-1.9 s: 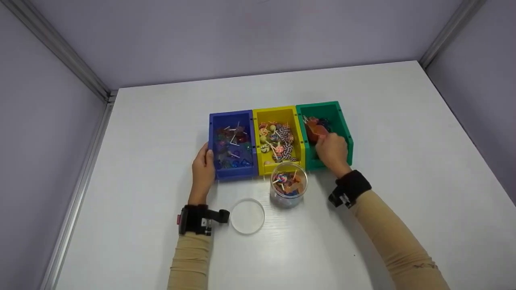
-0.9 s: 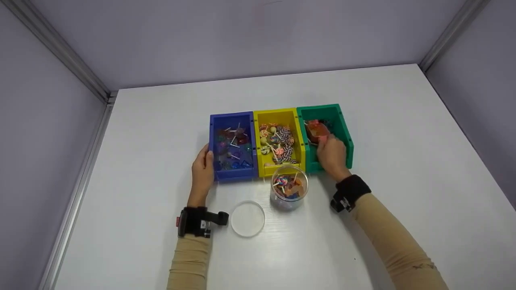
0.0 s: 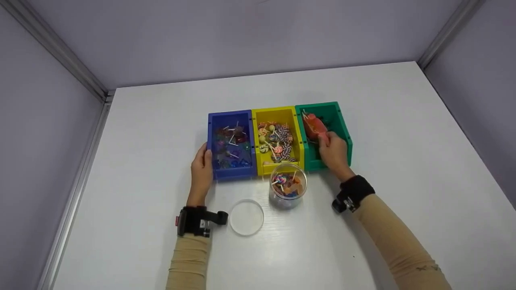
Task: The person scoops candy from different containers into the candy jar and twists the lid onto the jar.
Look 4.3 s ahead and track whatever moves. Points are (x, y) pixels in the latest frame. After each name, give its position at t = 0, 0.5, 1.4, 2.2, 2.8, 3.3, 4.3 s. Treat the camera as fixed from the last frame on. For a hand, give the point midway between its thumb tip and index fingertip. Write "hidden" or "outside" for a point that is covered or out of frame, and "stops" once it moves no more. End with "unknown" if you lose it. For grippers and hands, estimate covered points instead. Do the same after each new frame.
red plastic scoop: (316, 126) (315, 124) (319, 121) (325, 125) (325, 126) (326, 130) (324, 141)
right hand: (321, 134) (321, 134) (326, 132) (333, 136) (335, 136) (337, 139) (338, 148)

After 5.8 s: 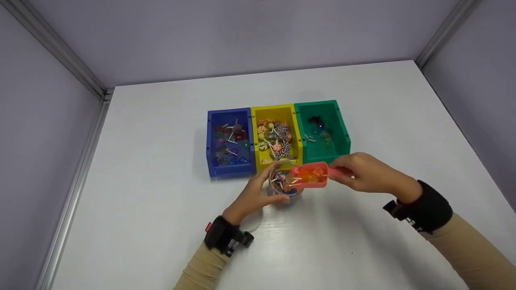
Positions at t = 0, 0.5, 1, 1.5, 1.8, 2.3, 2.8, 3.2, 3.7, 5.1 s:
red plastic scoop: (312, 175) (312, 175) (314, 176) (315, 177) (315, 178) (315, 178) (317, 177) (330, 164) (338, 151) (325, 146)
right hand: (328, 176) (328, 176) (330, 177) (332, 180) (333, 180) (333, 180) (336, 179) (346, 167) (355, 154) (327, 140)

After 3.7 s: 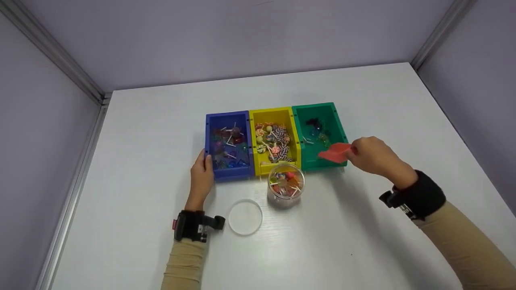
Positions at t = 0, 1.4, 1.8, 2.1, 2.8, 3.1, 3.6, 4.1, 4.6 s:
red plastic scoop: (336, 153) (323, 148) (317, 133) (317, 131) (318, 130) (316, 130) (313, 130) (313, 127) (313, 125)
right hand: (353, 155) (325, 142) (320, 136) (322, 136) (321, 137) (317, 137) (316, 137) (318, 132) (319, 132)

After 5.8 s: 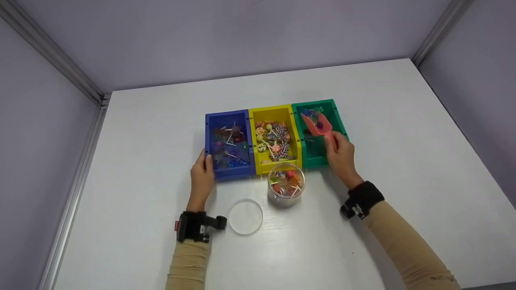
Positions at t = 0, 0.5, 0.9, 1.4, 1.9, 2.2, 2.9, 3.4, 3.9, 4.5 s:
red plastic scoop: (318, 124) (321, 124) (326, 132) (325, 146) (326, 152) (320, 160) (311, 173) (309, 175) (307, 175) (309, 171)
left hand: (210, 150) (210, 150) (210, 150) (210, 150) (223, 153) (259, 165) (283, 179) stops
right hand: (325, 134) (331, 136) (336, 144) (338, 157) (340, 162) (335, 166) (328, 177) (325, 178) (322, 177) (322, 172)

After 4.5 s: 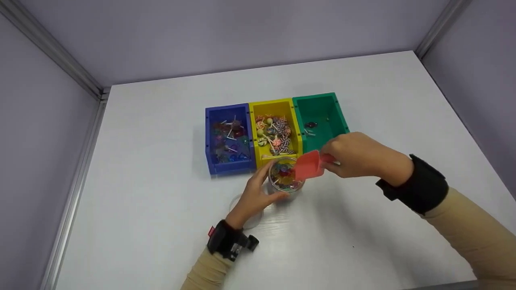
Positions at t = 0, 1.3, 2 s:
left hand: (283, 173) (215, 144) unknown

